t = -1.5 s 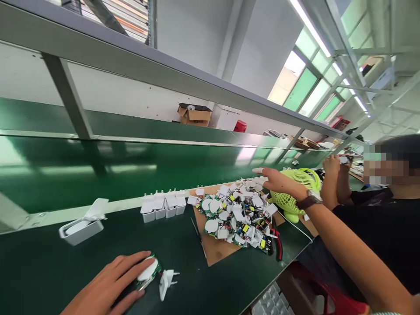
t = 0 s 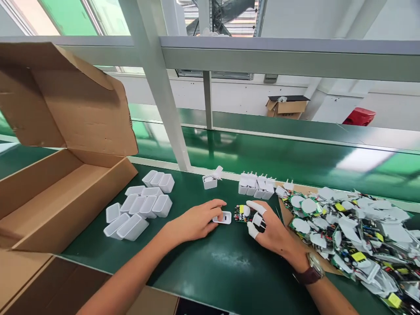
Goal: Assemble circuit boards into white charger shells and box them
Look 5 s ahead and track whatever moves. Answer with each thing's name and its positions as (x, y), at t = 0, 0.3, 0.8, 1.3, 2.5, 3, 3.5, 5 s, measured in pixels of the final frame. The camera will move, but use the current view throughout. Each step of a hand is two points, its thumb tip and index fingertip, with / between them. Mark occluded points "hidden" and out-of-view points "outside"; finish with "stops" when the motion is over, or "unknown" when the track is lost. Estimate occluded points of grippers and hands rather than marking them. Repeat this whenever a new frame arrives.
white charger shell: (223, 217) (226, 215) (228, 208) (227, 212) (229, 216) (229, 215) (233, 219) (230, 217)
left hand: (213, 220)/(217, 222) (222, 234)/(225, 196) (229, 217)/(234, 206) (228, 221)/(228, 195) (228, 223)/(234, 198) (229, 224)/(235, 196) (231, 227)/(238, 198) (229, 229)/(225, 198)
right hand: (254, 222)/(246, 203) (261, 220)/(254, 201) (258, 222)/(255, 203) (257, 226)/(252, 208) (253, 227)/(246, 206) (253, 226)/(247, 205) (248, 231)/(243, 209) (238, 226)/(228, 218)

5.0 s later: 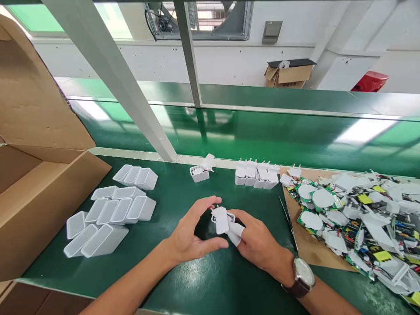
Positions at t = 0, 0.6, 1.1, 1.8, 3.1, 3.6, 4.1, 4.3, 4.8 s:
white charger shell: (224, 222) (221, 218) (228, 228) (227, 219) (231, 174) stops
white charger with plug cap: (200, 173) (200, 173) (200, 173) (200, 173) (206, 167) (211, 205) (217, 220) (221, 221) (222, 220)
left hand: (223, 241)/(215, 202) (214, 230)/(215, 203) (229, 242)/(223, 208) (223, 230)/(227, 214) (219, 164)/(221, 156) (217, 206)/(221, 179) (224, 232)/(214, 233) (224, 236)/(223, 234) (221, 237)/(224, 233)
right hand: (234, 232)/(222, 223) (230, 228)/(222, 221) (236, 219)/(228, 219) (227, 230)/(234, 206) (229, 240)/(229, 238) (229, 235)/(229, 207) (216, 241)/(222, 201) (217, 240)/(221, 203) (220, 241)/(223, 203)

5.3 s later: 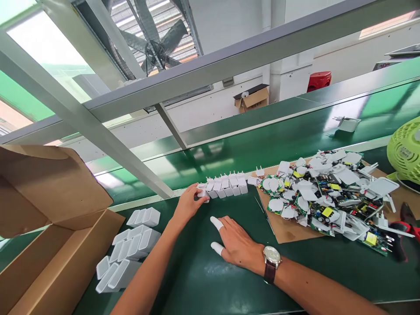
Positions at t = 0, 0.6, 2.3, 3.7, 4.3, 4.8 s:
white charger shell: hidden hidden (177, 234) (199, 227) (201, 225) (202, 226)
green circuit board with plug cap: hidden hidden (242, 208) (202, 222) (206, 221) (207, 221)
left hand: (207, 197)/(202, 196) (208, 200)/(211, 177) (177, 240)/(177, 243) (207, 233)/(195, 207) (210, 233)/(198, 206) (212, 233)/(199, 206)
right hand: (216, 242)/(210, 219) (232, 194)/(236, 177) (236, 204)/(234, 200) (218, 228)/(201, 212) stops

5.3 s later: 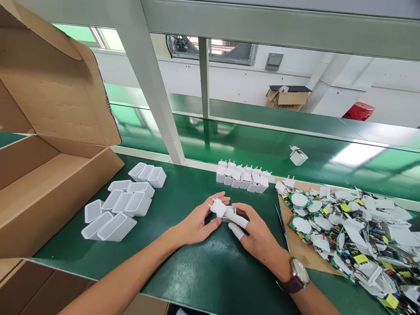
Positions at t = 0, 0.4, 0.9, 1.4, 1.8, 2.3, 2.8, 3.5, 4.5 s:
white charger shell: (226, 214) (224, 214) (222, 217) (223, 218) (228, 216) (230, 214) (225, 218) (221, 211) (213, 172)
white charger with plug cap: (299, 157) (299, 157) (299, 157) (299, 157) (299, 157) (299, 157) (299, 157) (299, 157) (239, 140)
left hand: (220, 218)/(227, 194) (223, 232)/(209, 183) (223, 226)/(220, 192) (214, 210)/(218, 190) (231, 239)/(224, 196) (222, 216)/(230, 206) (230, 232)/(232, 220) (223, 219)/(222, 213) (238, 148)/(234, 143)
right hand: (234, 226)/(225, 211) (233, 224)/(222, 212) (230, 229)/(220, 217) (232, 227)/(223, 213) (235, 213)/(226, 213) (227, 223)/(233, 209) (220, 232)/(229, 196) (221, 233)/(227, 198) (219, 236)/(215, 218)

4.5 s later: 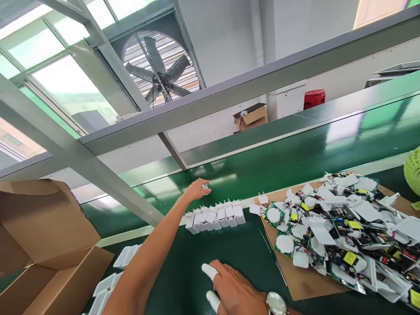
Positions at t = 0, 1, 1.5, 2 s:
white charger with plug cap: (205, 186) (196, 276) (189, 278) (195, 278)
left hand: (213, 189)/(210, 186) (177, 281)/(188, 254) (181, 278)/(184, 264) (199, 270)/(193, 274)
right hand: (217, 303)/(207, 281) (207, 309)/(206, 251) (202, 288)/(197, 252) (199, 296)/(194, 251)

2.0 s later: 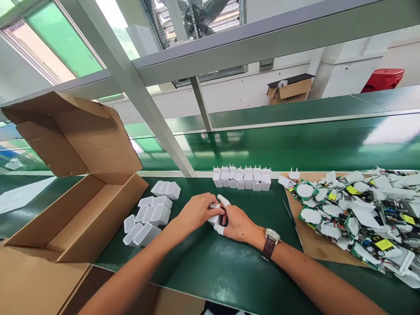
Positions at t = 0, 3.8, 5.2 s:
bunch of assembled white chargers: (226, 178) (106, 181) (103, 186)
bunch of assembled white chargers: (247, 179) (247, 179) (188, 166)
left hand: (222, 209)/(216, 211) (114, 160)/(116, 163) (194, 176)/(166, 142)
right hand: (219, 227)/(217, 196) (218, 222)/(212, 220) (221, 226)/(213, 225)

